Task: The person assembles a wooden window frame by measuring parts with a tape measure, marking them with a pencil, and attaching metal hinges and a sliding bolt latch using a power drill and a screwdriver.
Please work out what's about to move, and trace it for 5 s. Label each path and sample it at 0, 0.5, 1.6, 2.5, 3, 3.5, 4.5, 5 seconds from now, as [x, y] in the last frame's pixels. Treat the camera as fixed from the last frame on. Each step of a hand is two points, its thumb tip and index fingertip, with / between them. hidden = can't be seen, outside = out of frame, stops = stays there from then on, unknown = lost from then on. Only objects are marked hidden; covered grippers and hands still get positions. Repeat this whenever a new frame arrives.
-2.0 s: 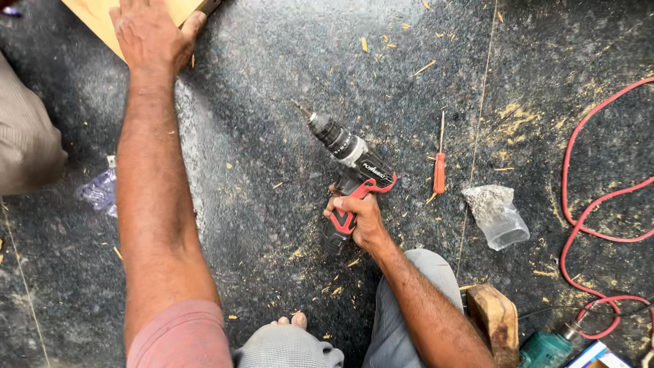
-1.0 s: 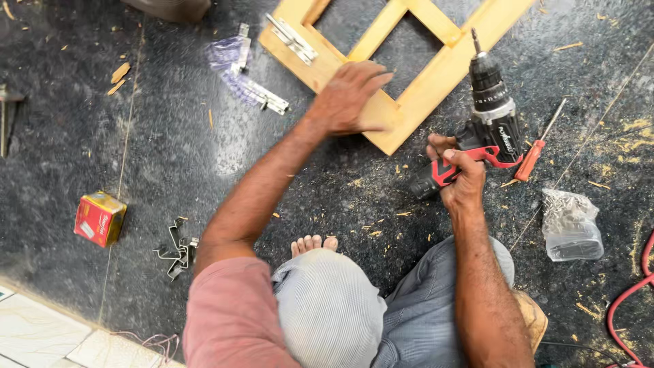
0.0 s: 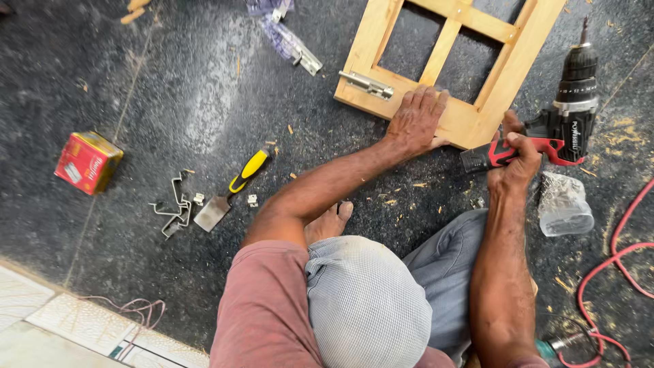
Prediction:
wooden window frame: [447, 53] [444, 64] [483, 95] [489, 96] stops
black and red cordless drill: [567, 125] [401, 162] [421, 150] stops
metal sliding bolt latch: [368, 85] [380, 83] [380, 83] [421, 110] [422, 110] [422, 109] [425, 108] [440, 96]
left hand: [449, 142]/[444, 90] [347, 90]/[342, 82] [396, 112]/[389, 82] [400, 112]/[404, 94] [401, 113]/[404, 95] [402, 112]/[405, 95] [401, 110]/[405, 94] [372, 103]/[369, 92]
right hand: [512, 141]/[510, 121] [406, 191]/[404, 185] [454, 123]/[459, 109] [443, 121]/[449, 107] [442, 121]/[447, 108] [447, 121]/[453, 109] [448, 121]/[454, 109] [479, 125]/[481, 113]

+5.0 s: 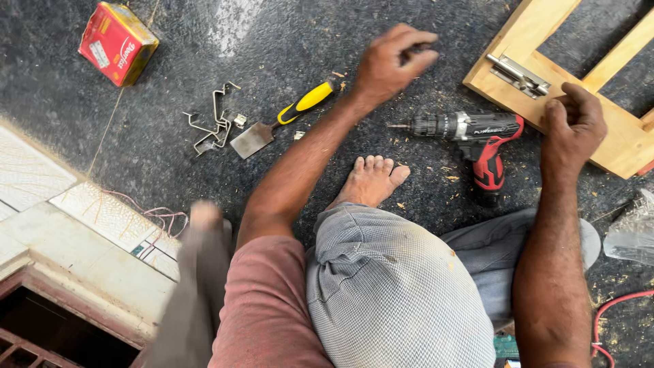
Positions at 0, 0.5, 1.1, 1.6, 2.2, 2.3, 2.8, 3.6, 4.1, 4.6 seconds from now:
black and red cordless drill: [478, 133] [478, 133] [478, 133] [478, 133] [478, 133] [478, 133] [478, 133] [478, 133] [471, 130] [636, 240]
small metal screw: hidden hidden hidden hidden hidden hidden outside [496, 142] hidden hidden
left hand: [432, 56]/[433, 39] [367, 68]/[365, 64] [381, 75]/[381, 70] [389, 76]/[388, 71] [393, 76]/[392, 70] [396, 78]/[397, 73] [448, 108]/[450, 101] [491, 147]/[496, 140] [459, 103]/[454, 106] [427, 75]/[431, 78]
right hand: [556, 106]/[564, 91] outside outside outside [617, 225]/[629, 223] [599, 211]/[610, 208] outside [502, 145]/[502, 138] [461, 168]/[475, 149] [560, 247]/[603, 200]

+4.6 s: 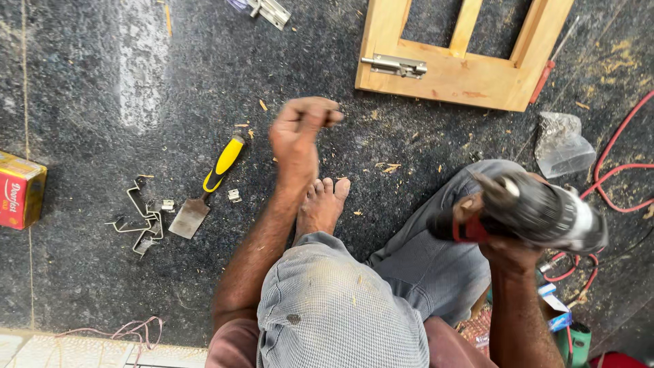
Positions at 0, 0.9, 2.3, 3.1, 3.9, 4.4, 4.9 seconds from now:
black and red cordless drill: [536, 215] [462, 205] [488, 147] [465, 108] [457, 102] [461, 63] [464, 61]
metal sliding bolt latch: [396, 66] [396, 66] [392, 71] [381, 66] [379, 64] [379, 59] [378, 54]
small metal screw: hidden [358, 127] [407, 58] [374, 57] [370, 56] hidden hidden
left hand: [316, 106]/[322, 105] [346, 118]/[356, 123] [373, 72]/[353, 64] [375, 68]/[356, 67] [374, 68]/[357, 66] [375, 63]/[357, 63] [376, 61]/[358, 58]
right hand: [481, 235]/[505, 178] [434, 236]/[472, 177] [458, 180]/[498, 128] [447, 151]/[469, 80] [440, 146]/[458, 76] [453, 109]/[457, 46] [459, 106]/[451, 33]

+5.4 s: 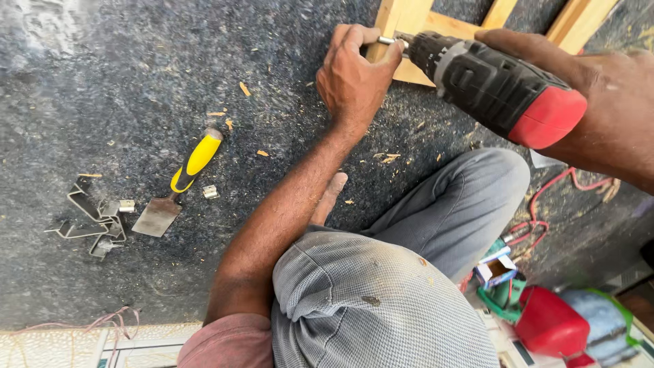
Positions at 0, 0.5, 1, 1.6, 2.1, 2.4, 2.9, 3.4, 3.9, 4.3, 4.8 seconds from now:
black and red cordless drill: [501, 90] [491, 85] [429, 128] [383, 159] [382, 147] stops
metal sliding bolt latch: [405, 45] [401, 48] [421, 34] [446, 10] stops
red-handled screwdriver: [592, 48] [592, 48] [592, 48] [592, 48] [592, 48] [592, 48] [519, 65] [450, 81] [383, 96] [376, 95] [385, 108]
left hand: [399, 46]/[375, 41] [399, 48]/[375, 42] [409, 24]/[383, 4] [281, 119]/[276, 117] [286, 113]/[275, 122] [279, 110]/[267, 121] [278, 105]/[265, 119] [279, 103]/[266, 121] [284, 97]/[270, 117] [288, 100]/[275, 117] [358, 87]/[322, 42]
right hand: [499, 113]/[497, 42] [495, 110]/[485, 33] unknown

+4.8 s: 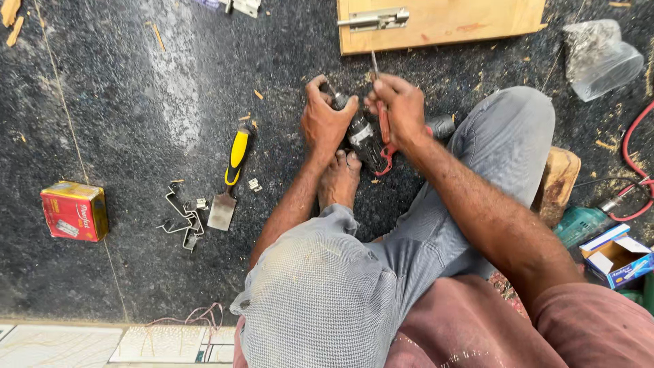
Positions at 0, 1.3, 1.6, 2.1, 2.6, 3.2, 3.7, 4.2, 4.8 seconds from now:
red-handled screwdriver: [382, 110] [364, 91] [363, 91] [363, 92] [365, 92] [367, 95] [399, 93] stops
left hand: [355, 101]/[317, 78] [351, 111]/[320, 96] [350, 112]/[320, 96] [346, 108]/[321, 97] [334, 105]/[323, 98] [335, 106]/[322, 99] [333, 106]/[321, 100] [330, 106]/[316, 98] [382, 46]/outside
right hand: [377, 85]/[373, 79] [363, 62]/[363, 52] [363, 62]/[362, 53] [362, 62]/[361, 54] [365, 62]/[362, 53] [367, 66]/[364, 56] [400, 62]/[398, 54] stops

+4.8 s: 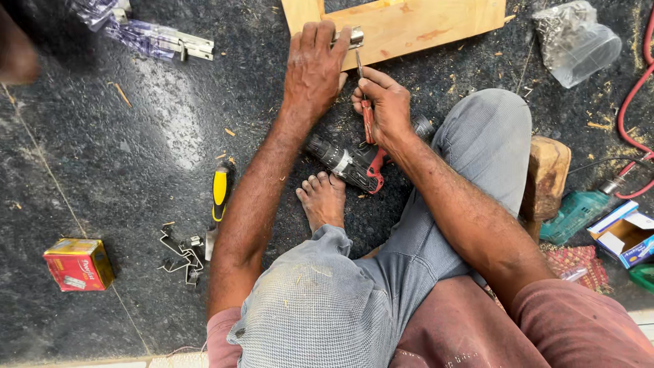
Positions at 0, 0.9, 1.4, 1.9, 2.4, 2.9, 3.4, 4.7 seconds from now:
red-handled screwdriver: [366, 108] [366, 110] [361, 109] [332, 112] [330, 112] [330, 111] [355, 113] [585, 56]
left hand: [342, 69]/[344, 23] [339, 60]/[351, 29] [326, 70]/[305, 26] [289, 73]/[283, 57] [292, 75]/[284, 59] [293, 77]/[285, 59] [299, 81]/[290, 65] [284, 81]/[276, 74]
right hand: [363, 80]/[360, 69] [363, 80]/[361, 70] [356, 82]/[352, 70] [325, 83]/[322, 73] [324, 84]/[321, 75] [324, 83]/[320, 73] [350, 84]/[346, 71] [576, 48]/[589, 30]

